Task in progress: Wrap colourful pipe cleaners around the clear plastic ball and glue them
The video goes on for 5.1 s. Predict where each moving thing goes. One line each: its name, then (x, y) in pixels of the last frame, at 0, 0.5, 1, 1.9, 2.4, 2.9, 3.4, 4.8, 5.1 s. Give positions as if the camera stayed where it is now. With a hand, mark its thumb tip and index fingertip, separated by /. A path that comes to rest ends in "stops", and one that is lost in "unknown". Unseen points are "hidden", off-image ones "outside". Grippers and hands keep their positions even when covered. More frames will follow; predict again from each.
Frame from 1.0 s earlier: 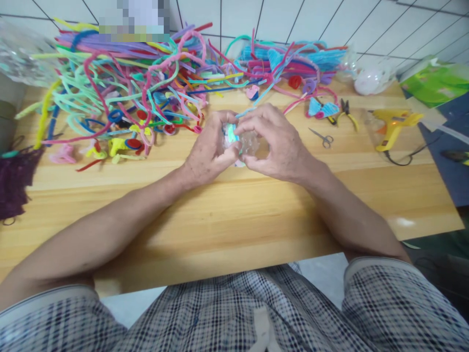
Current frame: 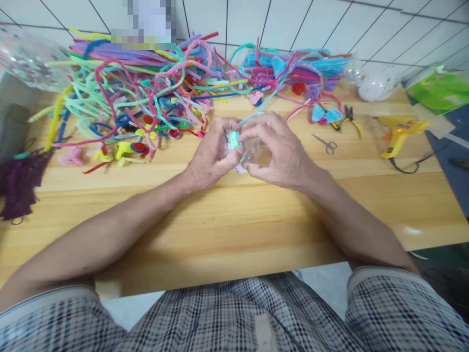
light blue pipe cleaner: (247, 119) (250, 122) (252, 122) (249, 120) (253, 115) (257, 123) stops
left hand: (244, 154)/(240, 131) (246, 159)/(245, 133) (248, 164)/(246, 133) (247, 159)/(241, 126) (252, 164)/(247, 127) (251, 171)/(254, 136) (245, 167)/(257, 128) (250, 181)/(252, 129) (246, 173)/(252, 131)
right hand: (236, 165)/(236, 145) (246, 167)/(235, 143) (244, 167)/(236, 142) (246, 168)/(234, 144) (247, 146)/(249, 145) (247, 153)/(253, 133) (244, 141)/(251, 131) (248, 138)/(254, 132) (248, 142)/(254, 132)

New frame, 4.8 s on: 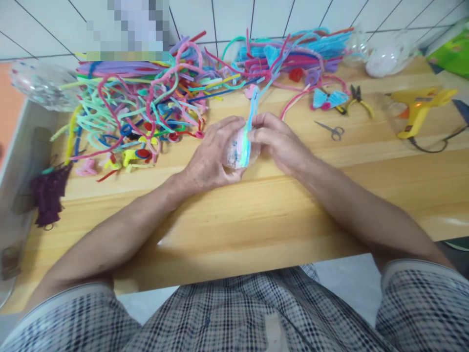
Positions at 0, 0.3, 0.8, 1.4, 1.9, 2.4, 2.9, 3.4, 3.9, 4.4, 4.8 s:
clear plastic ball with pipe cleaner stripes: (241, 150) (242, 149) (241, 151) (245, 153) (245, 153) (247, 156) (251, 121) stops
light blue pipe cleaner: (251, 117) (252, 116) (254, 116) (254, 121) (252, 123) (255, 122) (265, 113) (264, 118) (267, 122) (264, 123) (266, 127)
left hand: (250, 176)/(245, 122) (246, 169)/(246, 124) (244, 168)/(246, 129) (246, 171)/(249, 135) (245, 171)/(249, 140) (245, 174)/(259, 134) (257, 155)/(247, 87) (255, 154)/(246, 93) (259, 154)/(250, 98) (254, 142)/(252, 94) (232, 112)/(247, 94)
right hand: (242, 132)/(249, 126) (243, 137)/(249, 126) (248, 140)/(249, 126) (252, 136)/(251, 127) (248, 133)/(249, 125) (249, 127)/(247, 130) (264, 88)/(249, 101) (261, 92)/(248, 108) (263, 100)/(251, 110) (264, 101)/(250, 107) (264, 92)/(252, 104)

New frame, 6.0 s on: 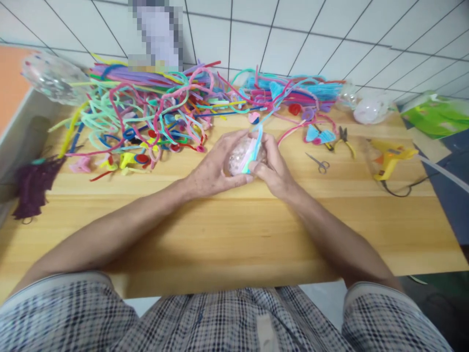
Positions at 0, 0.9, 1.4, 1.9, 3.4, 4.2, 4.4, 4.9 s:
clear plastic ball with pipe cleaner stripes: (245, 157) (242, 158) (242, 159) (243, 160) (242, 162) (243, 162) (243, 163) (243, 170)
light blue pipe cleaner: hidden (267, 147) (267, 145) (267, 146) (264, 149) (258, 151) (258, 150) (264, 142)
left hand: (253, 183)/(255, 132) (251, 180)/(244, 141) (251, 183)/(245, 142) (251, 184)/(246, 143) (249, 187)/(250, 149) stops

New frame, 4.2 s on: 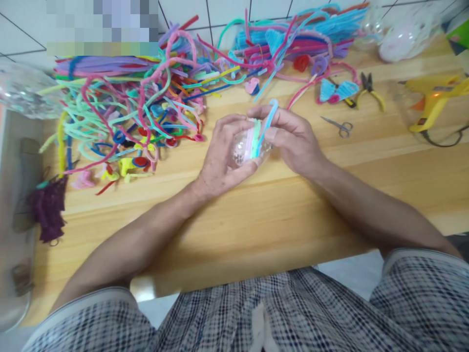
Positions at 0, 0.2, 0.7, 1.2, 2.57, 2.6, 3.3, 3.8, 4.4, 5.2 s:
clear plastic ball with pipe cleaner stripes: (250, 143) (250, 144) (252, 151) (250, 146) (254, 147) stops
light blue pipe cleaner: (266, 125) (266, 123) (272, 111) (284, 105) (273, 110) (273, 109) (269, 99) (271, 99) (271, 100) (277, 97)
left hand: (260, 166)/(255, 126) (260, 166)/(255, 128) (262, 166)/(258, 129) (260, 164)/(257, 125) (257, 163)/(260, 129) (258, 163)/(260, 129) (258, 162)/(261, 130) stops
right hand: (261, 130)/(258, 135) (266, 122)/(262, 134) (257, 132)/(262, 133) (256, 132)/(268, 127) (271, 98)/(271, 108) (270, 98)/(271, 107) (260, 92)/(267, 99) (264, 83)/(266, 95) (264, 72)/(270, 70) (275, 37)/(278, 58)

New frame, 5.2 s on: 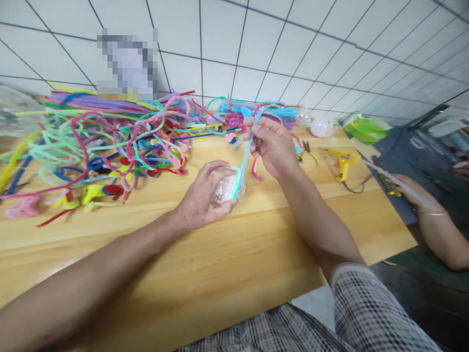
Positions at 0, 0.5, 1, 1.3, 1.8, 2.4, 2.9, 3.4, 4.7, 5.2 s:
clear plastic ball with pipe cleaner stripes: (229, 187) (229, 188) (230, 187) (230, 188) (229, 186) (224, 178) stops
light blue pipe cleaner: (247, 152) (248, 152) (249, 152) (243, 151) (248, 155) (241, 155) (237, 146) (240, 147) stops
yellow and black utility knife: (295, 160) (295, 160) (295, 160) (295, 160) (295, 160) (295, 160) (295, 160) (295, 160) (294, 151) (297, 149)
left hand: (232, 198)/(237, 174) (231, 198)/(237, 174) (231, 198)/(237, 173) (232, 198)/(237, 175) (231, 196)/(236, 173) (229, 190)/(229, 166) stops
right hand: (245, 119)/(248, 129) (253, 107)/(255, 130) (245, 117)/(250, 127) (240, 121)/(242, 130) (240, 124)/(240, 130) (235, 130)/(239, 151) (228, 156)/(231, 165) (229, 162)/(235, 170) (297, 154)/(295, 150) (307, 158)/(306, 160)

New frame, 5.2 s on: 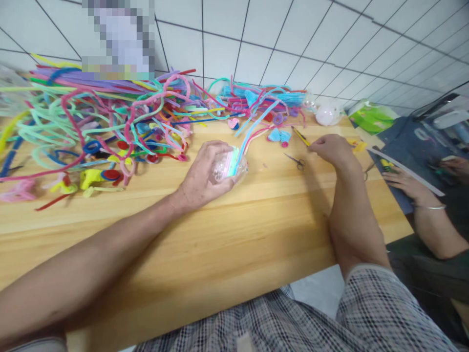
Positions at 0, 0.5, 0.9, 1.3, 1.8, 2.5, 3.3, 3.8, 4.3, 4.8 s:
left hand: (233, 178)/(234, 151) (233, 178)/(232, 150) (233, 179)/(233, 151) (238, 181)/(236, 150) (235, 177)/(230, 147) (235, 177)/(224, 145) stops
right hand: (311, 147)/(310, 149) (308, 148)/(304, 149) (252, 163)/(252, 154) (237, 157)/(239, 162) (228, 151)/(233, 142) (228, 156)/(229, 142) (224, 153)/(231, 147) (225, 153)/(225, 141) (225, 152)/(225, 142) (233, 143)/(234, 154)

